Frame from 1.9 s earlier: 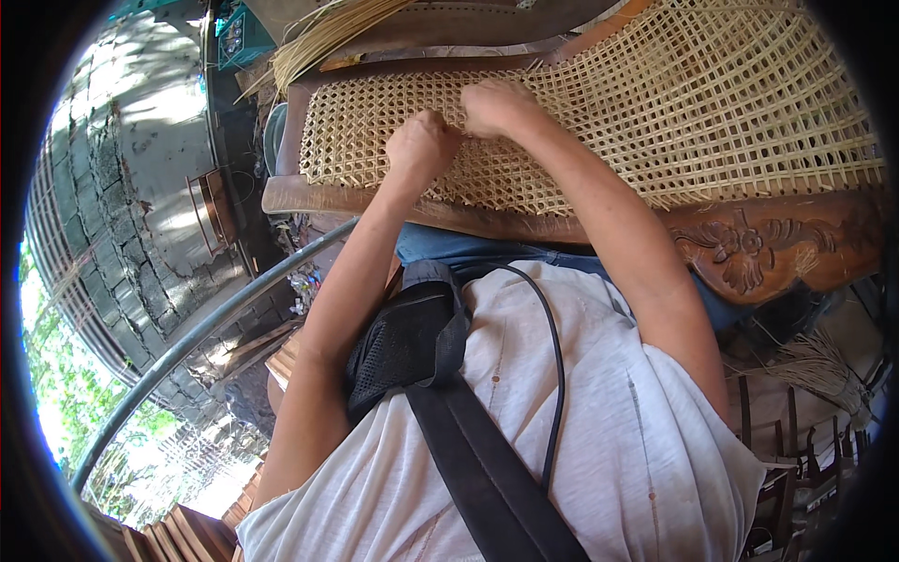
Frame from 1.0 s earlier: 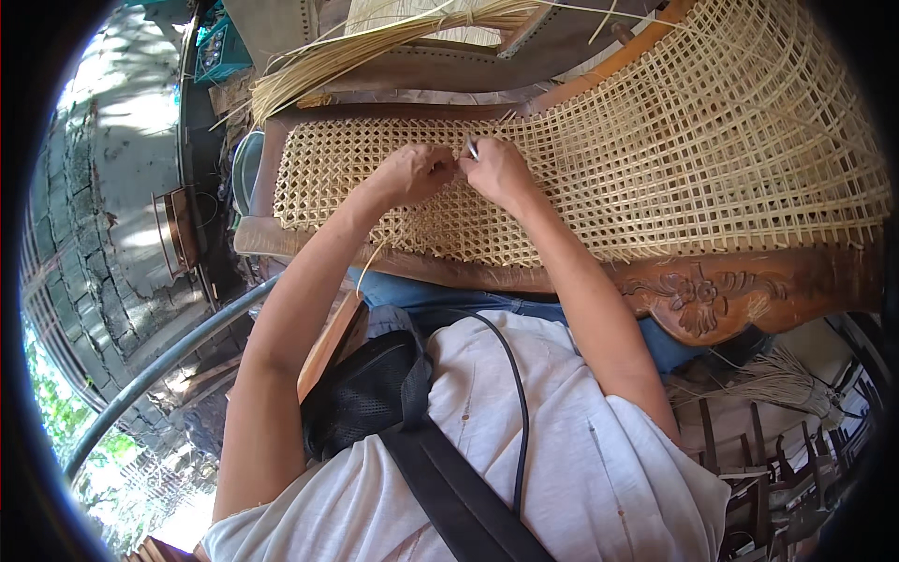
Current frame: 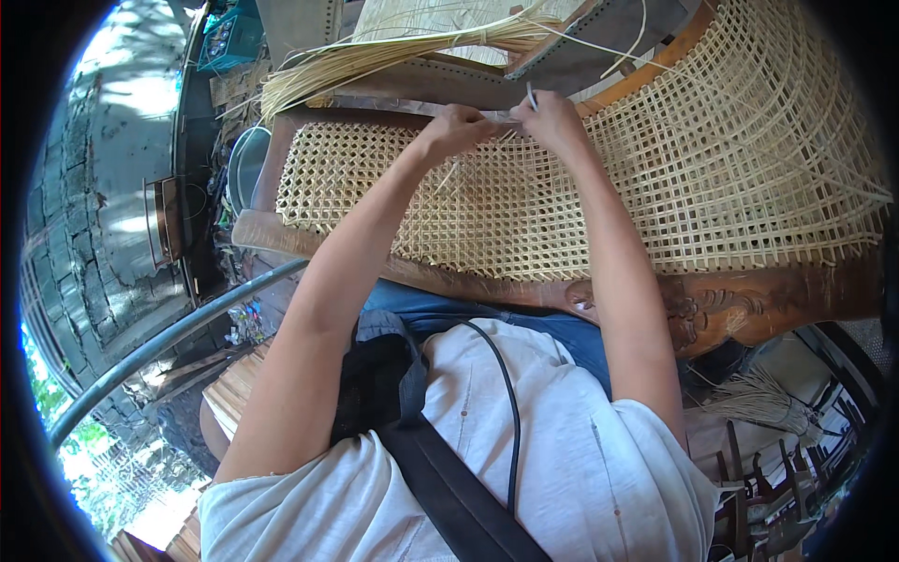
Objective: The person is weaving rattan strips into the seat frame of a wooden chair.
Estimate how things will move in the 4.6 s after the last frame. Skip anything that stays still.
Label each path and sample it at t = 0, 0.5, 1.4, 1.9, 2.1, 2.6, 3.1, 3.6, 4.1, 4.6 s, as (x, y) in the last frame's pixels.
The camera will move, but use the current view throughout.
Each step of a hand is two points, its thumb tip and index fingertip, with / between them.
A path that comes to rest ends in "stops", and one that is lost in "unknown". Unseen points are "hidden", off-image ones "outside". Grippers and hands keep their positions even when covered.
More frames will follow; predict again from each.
small pointed metal weaving tool: (532, 97) (458, 184) (446, 183) (455, 181) (459, 180) (469, 157) (479, 137) (489, 118) (490, 139) (462, 170)
thin rattan strip: (485, 133) (427, 186) (438, 184) (455, 156) (441, 181) (442, 179) (468, 165) (463, 165) (458, 145) (445, 172)
left hand: (494, 128)/(482, 135) (427, 177)/(415, 178) (441, 184)/(418, 178) (455, 153)/(446, 164) (438, 174)/(428, 173) (434, 177)/(426, 178) (441, 181)/(437, 168) (436, 185)/(435, 178) (453, 146)/(441, 152) (446, 165)/(426, 169)
right hand: (514, 113)/(524, 108) (468, 184)/(473, 181) (461, 172)/(464, 166) (462, 149)/(484, 147) (481, 167)/(475, 168) (469, 168)/(465, 167) (497, 147)/(509, 142) (491, 125)/(495, 127) (480, 145)/(496, 148) (480, 159)/(475, 155)

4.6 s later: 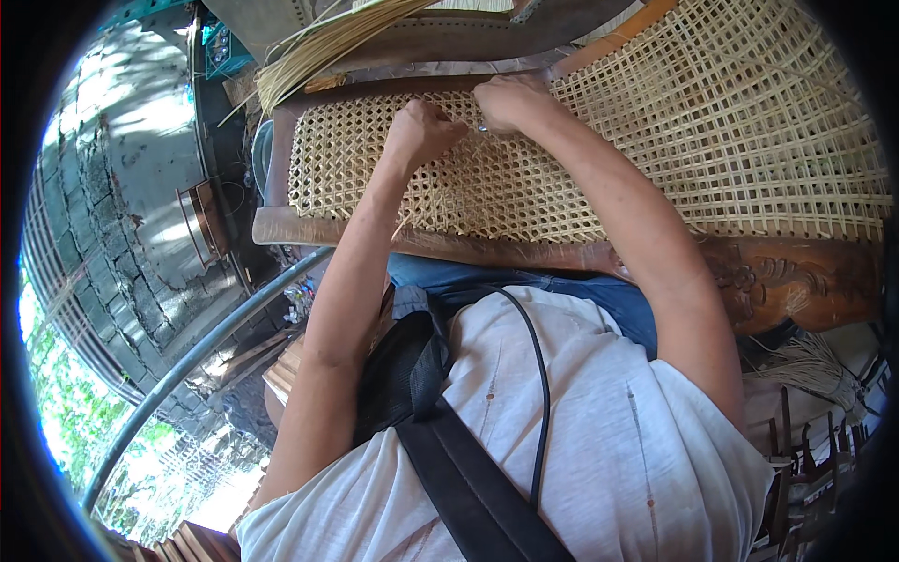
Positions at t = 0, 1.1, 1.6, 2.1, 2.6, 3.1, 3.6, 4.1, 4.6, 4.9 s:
small pointed metal weaving tool: (483, 129) hidden hidden (512, 104) (505, 110) hidden hidden hidden hidden hidden
thin rattan strip: (464, 133) (476, 128) (507, 76) (499, 93) (479, 95) (468, 118) (477, 116) stops
left hand: (462, 126)/(444, 133) (484, 132)/(449, 127) (494, 95)/(491, 85) (479, 100)/(474, 100) (477, 104)/(475, 109) (460, 116)/(455, 123) (468, 112)/(454, 112) (474, 120)/(461, 122) (477, 120)/(456, 121) (488, 121)/(468, 125)
right hand: (500, 115)/(495, 111) (503, 119)/(501, 116) (526, 62)/(543, 56) (530, 94)/(525, 84) (522, 104)/(516, 96) (495, 101)/(488, 99) (497, 102)/(490, 96) (502, 107)/(493, 96) (498, 102)/(492, 90) (503, 106)/(501, 92)

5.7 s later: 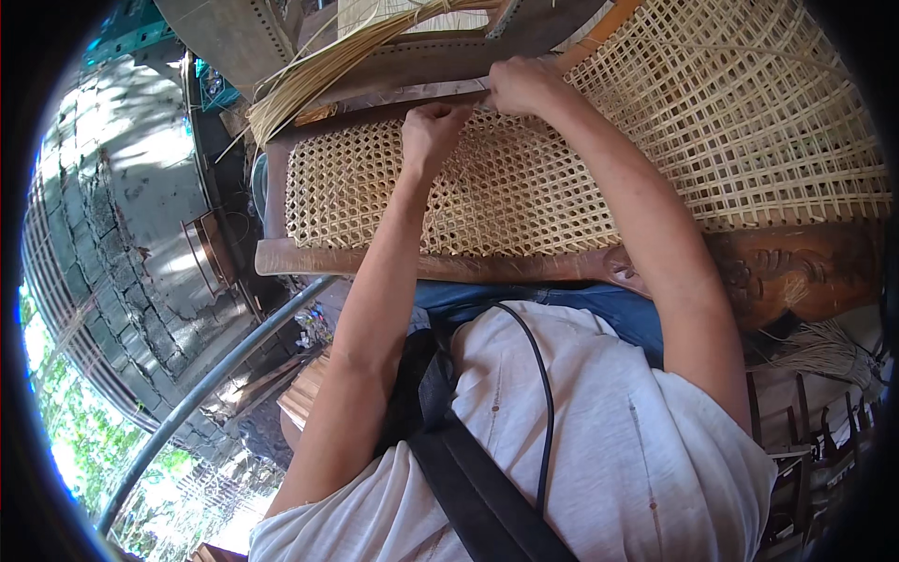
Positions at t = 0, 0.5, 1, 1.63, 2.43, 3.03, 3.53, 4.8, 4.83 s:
small pointed metal weaving tool: (486, 96) hidden hidden hidden hidden (497, 117) (500, 108) stops
thin rattan strip: (476, 104) (462, 126) (483, 118) (478, 115) (490, 113) stops
left hand: (467, 107)/(463, 116) (461, 133)/(453, 143) (476, 135)/(462, 135) (470, 114)/(459, 120) (478, 123)/(469, 119) (478, 107)/(480, 128) (478, 111)/(482, 126) (485, 110)/(483, 112) (486, 110)/(485, 112)
right hand: (497, 98)/(502, 87) (474, 113)/(466, 106) (502, 85)/(502, 80) (496, 104)/(491, 98) (501, 87)/(500, 79) (514, 102)/(512, 91) (512, 108)/(518, 97) (510, 93)/(511, 85) (511, 96)/(513, 85)

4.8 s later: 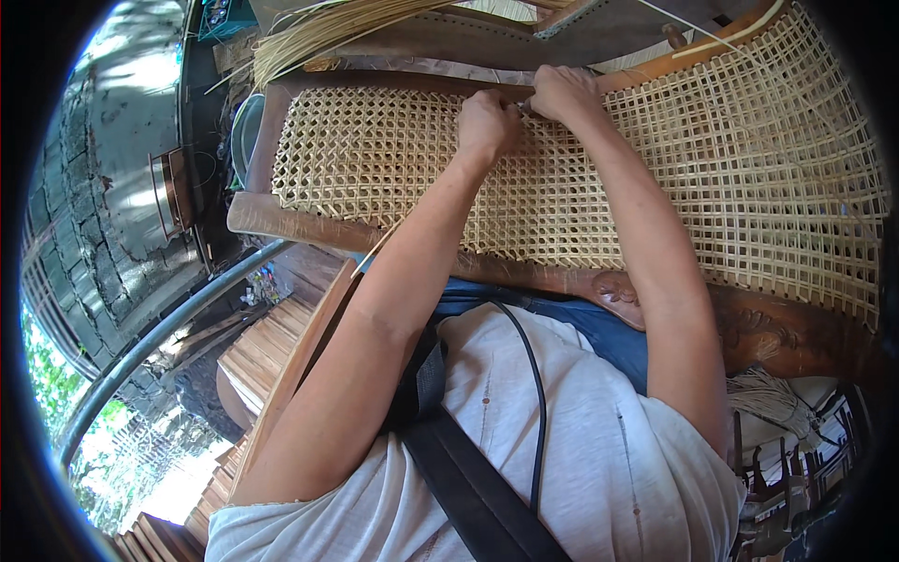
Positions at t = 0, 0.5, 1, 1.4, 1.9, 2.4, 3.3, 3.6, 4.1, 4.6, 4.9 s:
small pointed metal weaving tool: (524, 105) (529, 133) (537, 179) (334, 216) (388, 205) (382, 207) (292, 170) (300, 170) (302, 170) (303, 169) (420, 196)
yellow-handled cutting pliers: hidden hidden (604, 413) (610, 405) (463, 284) (447, 282) (598, 409) stops
thin rattan strip: (517, 112) (529, 93) (369, 266) (369, 266) (381, 246) (391, 229) hidden hidden (375, 229) stops
left hand: (510, 104)/(506, 105) (511, 104)/(505, 97) (535, 232)/(561, 229) (346, 226)/(353, 212) (393, 226)/(379, 227) (389, 227)/(380, 225) (300, 187)/(299, 185) (306, 186)/(305, 187) (307, 187)/(308, 189) (309, 188)/(309, 188) (408, 221)/(397, 218)
right hand: (541, 97)/(544, 87) (559, 65)/(576, 66) (613, 360)/(620, 339) (611, 400)/(618, 365) (440, 257)/(443, 248) (420, 256)/(429, 253) (481, 257)/(475, 238) (413, 212)/(416, 206) (410, 207)/(422, 205) (418, 204)/(424, 200) (427, 183)/(416, 189)

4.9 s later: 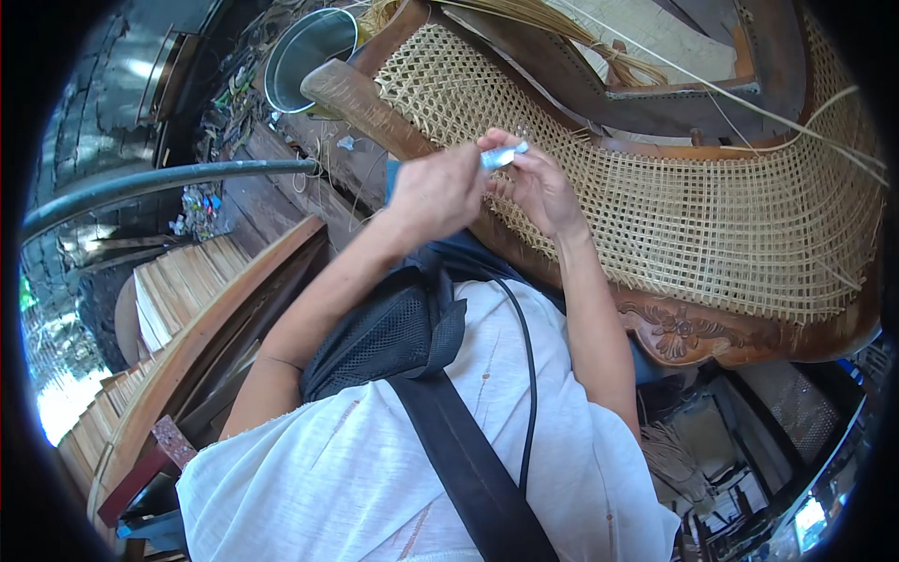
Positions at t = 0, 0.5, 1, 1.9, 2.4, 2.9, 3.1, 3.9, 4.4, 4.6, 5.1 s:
small pointed metal weaving tool: (501, 156) (499, 168) (464, 168) (479, 161) (487, 157) (474, 158) (480, 159) hidden hidden hidden (495, 152)
thin rattan strip: (460, 163) (466, 163) (465, 163) (551, 139) (478, 150) (423, 173) (422, 170) (464, 145) (478, 158) (522, 154) (491, 142)
left hand: (487, 169)/(470, 163) (446, 154)/(447, 153) (449, 149)/(437, 143) (510, 136)/(504, 139) (465, 136)/(452, 135) (455, 129)/(441, 129) (460, 129)/(445, 124) (452, 138)/(442, 134) (467, 150)/(458, 145) (469, 150)/(464, 144) (491, 132)/(473, 127)
right hand: (511, 149)/(495, 150) (504, 171)/(499, 171) (479, 164)/(483, 165) (574, 140)/(584, 155) (505, 165)/(502, 157) (496, 150)/(489, 147) (496, 159)/(490, 165) (494, 151)/(485, 144) (482, 157)/(501, 160) (544, 143)/(563, 159) (509, 154)/(510, 154)

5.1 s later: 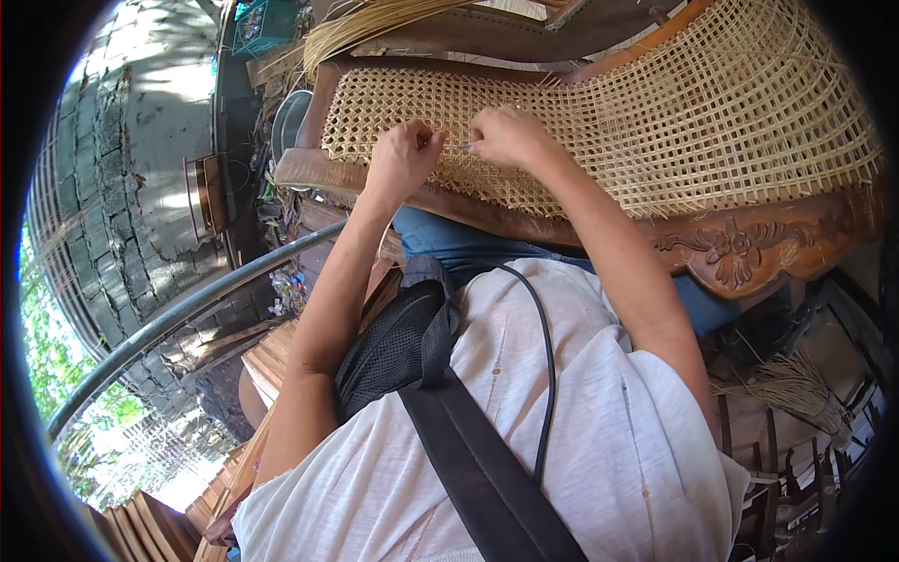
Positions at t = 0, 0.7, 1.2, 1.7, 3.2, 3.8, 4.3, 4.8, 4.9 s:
small pointed metal weaving tool: (466, 148) (457, 152) (466, 146) (475, 140) hidden (539, 86) (474, 139) hidden hidden
thin rattan strip: (442, 145) (450, 153) (487, 133) (420, 182) (525, 93) (493, 75) (411, 193) (469, 132) (472, 137)
left hand: (444, 134)/(432, 138) (452, 153)/(432, 154) (452, 142)/(447, 133) (450, 135)/(431, 139) (518, 90)/(517, 91) (485, 85)/(472, 94) (449, 132)/(435, 134) (465, 135)/(448, 138) (461, 139)/(446, 144)
right hand: (478, 142)/(483, 141) (474, 146)/(475, 143) (510, 105)/(541, 108) (498, 133)/(495, 136) (546, 82)/(548, 78) (536, 92)/(537, 92) (497, 131)/(490, 132) (483, 135)/(489, 129) (485, 132)/(497, 127)

